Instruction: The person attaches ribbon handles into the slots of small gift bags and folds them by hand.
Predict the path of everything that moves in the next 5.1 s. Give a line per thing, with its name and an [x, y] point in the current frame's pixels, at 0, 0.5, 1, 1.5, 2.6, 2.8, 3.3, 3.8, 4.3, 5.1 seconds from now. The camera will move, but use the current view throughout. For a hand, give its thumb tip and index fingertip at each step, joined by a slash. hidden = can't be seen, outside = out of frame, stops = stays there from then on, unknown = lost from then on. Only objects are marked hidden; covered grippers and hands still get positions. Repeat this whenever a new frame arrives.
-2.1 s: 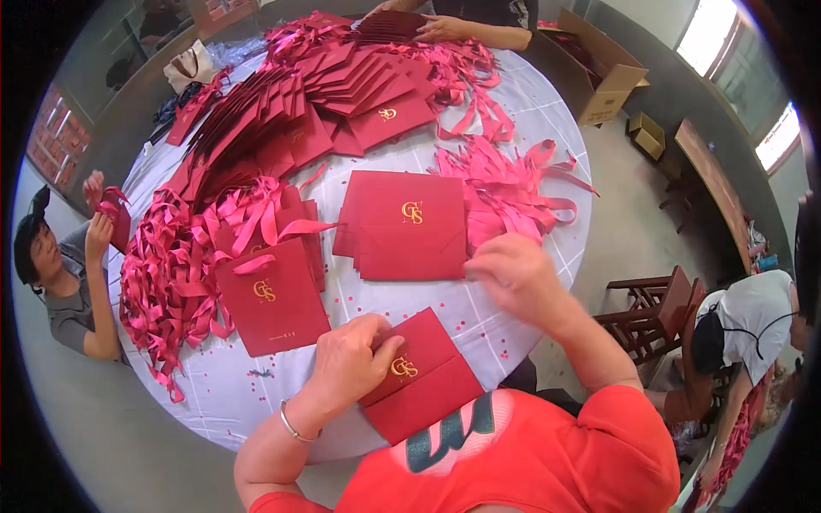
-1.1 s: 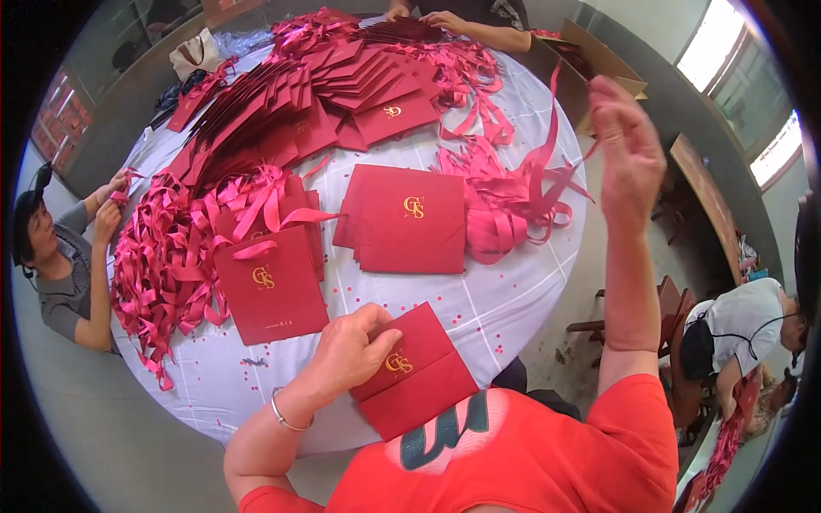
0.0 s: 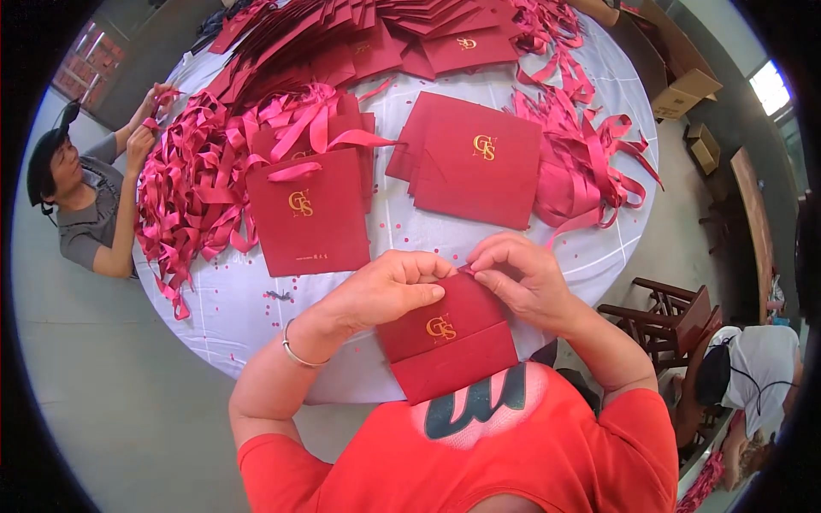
red gift bag with gold logo: [445, 336] [445, 333] [444, 334] [443, 336] [444, 355] [453, 352] [448, 339] stops
pink satin ribbon: [550, 244] [554, 233] [551, 251] [545, 264] [511, 308] [491, 282] [481, 300] [504, 292] [504, 319] [486, 309]
left hand: [445, 290]/[462, 277] [442, 292]/[451, 289] [439, 290]/[449, 287] [438, 294]/[446, 292] [433, 304]/[418, 295] [441, 307]/[423, 296] [450, 294]/[449, 273] [456, 285]/[457, 268] [456, 285]/[467, 264] [450, 289]/[452, 272]
right hand: [480, 275]/[483, 269] [498, 264]/[503, 255] [475, 293]/[474, 283] [468, 304]/[472, 294] [429, 296]/[412, 286] [430, 242]/[423, 223] [505, 296]/[491, 250] [556, 301]/[560, 294] [555, 361]/[569, 341] [519, 361]/[523, 349]

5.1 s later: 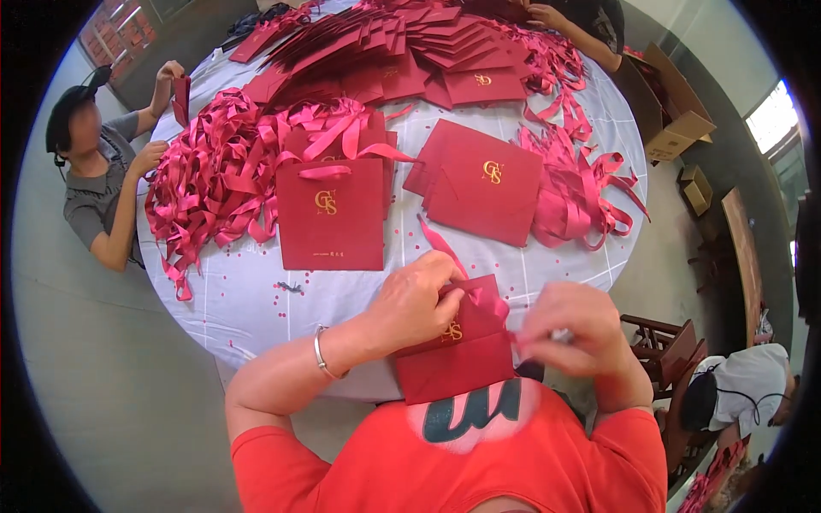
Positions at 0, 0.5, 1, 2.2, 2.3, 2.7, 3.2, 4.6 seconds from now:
red gift bag with gold logo: [452, 341] [451, 338] [466, 337] [470, 338] [470, 338] [473, 335] [472, 335] [470, 341]
pink satin ribbon: [491, 304] [463, 275] [472, 268] [472, 274] [473, 274] [478, 269] [479, 268] [454, 240]
left hand: [454, 294]/[457, 280] [436, 289]/[458, 270] [432, 287]/[439, 278] [441, 310]/[446, 312] [442, 310]/[446, 312] [444, 306]/[443, 310] [453, 308]/[440, 307] [428, 309]/[437, 306]
right hand: [518, 353]/[523, 340] [479, 292]/[482, 281] [489, 287]/[490, 277] [491, 285]/[486, 276] [492, 285]/[485, 278] [493, 282]/[491, 271] [479, 301]/[481, 289] [451, 303]/[460, 291]

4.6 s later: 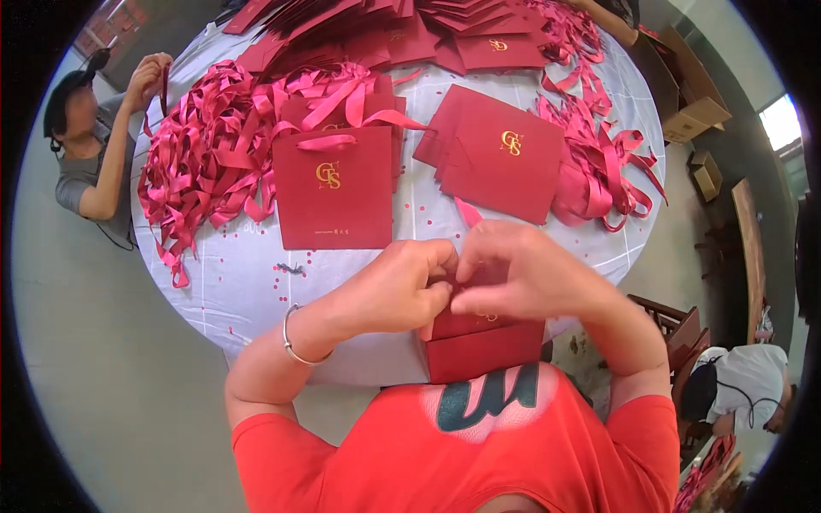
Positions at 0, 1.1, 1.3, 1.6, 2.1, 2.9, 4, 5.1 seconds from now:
red gift bag with gold logo: [485, 327] [497, 327] [504, 329] [500, 329] [498, 326] [496, 332] [495, 330] [496, 339]
pink satin ribbon: [471, 218] [515, 321] [514, 310] [509, 298] [499, 291] [503, 300] [499, 291] [501, 301]
left hand: [441, 292]/[451, 288] [443, 293]/[440, 266] [450, 304]/[448, 279] [452, 306]/[450, 283] [456, 296]/[451, 274] stops
right hand: [467, 287]/[476, 274] [458, 267]/[445, 245] [450, 245]/[447, 226] [464, 182]/[473, 174] [487, 211]/[500, 211] [470, 247]/[493, 254] [517, 257]/[531, 263] [525, 200]/[528, 199]

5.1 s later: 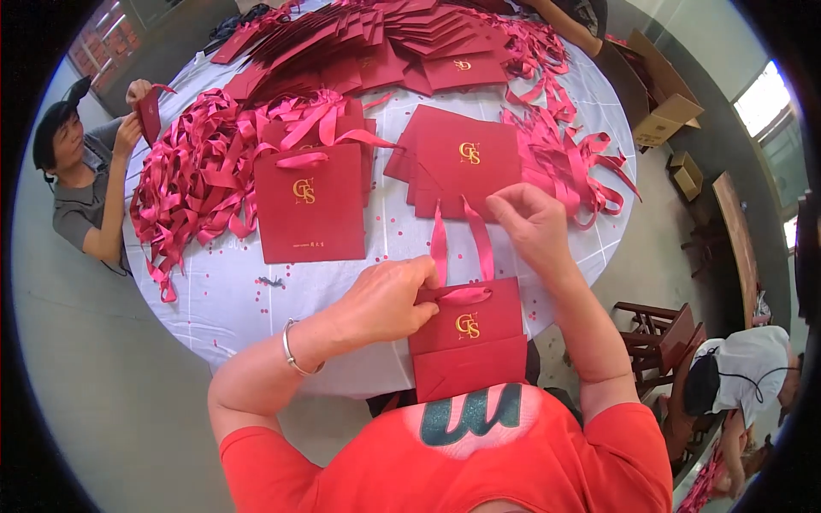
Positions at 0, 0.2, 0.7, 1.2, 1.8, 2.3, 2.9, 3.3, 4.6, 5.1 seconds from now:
red gift bag with gold logo: [467, 339] [465, 343] [491, 307] [488, 272] [447, 311] [449, 307] [443, 331] [443, 331] [439, 317] [442, 329]
pink satin ribbon: [464, 296] [462, 297] [472, 271] [452, 217] [435, 224] [431, 219] [422, 260] [422, 260] [435, 226] [440, 235]
pink satin ribbon: hidden hidden hidden hidden hidden [558, 199] [520, 247] [540, 211] [522, 266] [521, 270]
left hand: [429, 307]/[426, 285] [430, 300]/[424, 280] [433, 268]/[430, 259] [409, 239]/[409, 249] [424, 267]/[415, 259] [425, 268]/[421, 255] [445, 250]/[448, 244] [398, 211]/[405, 215] [428, 275]/[433, 256] [436, 289]/[444, 287]
right hand: [488, 205]/[491, 204] [522, 240]/[527, 240] [541, 311]/[537, 305] [486, 324]/[478, 305] [450, 345]/[464, 319] [552, 195]/[567, 196] [497, 265]/[495, 256] [589, 208]/[588, 196] [465, 329]/[467, 320] [467, 345]/[465, 333]

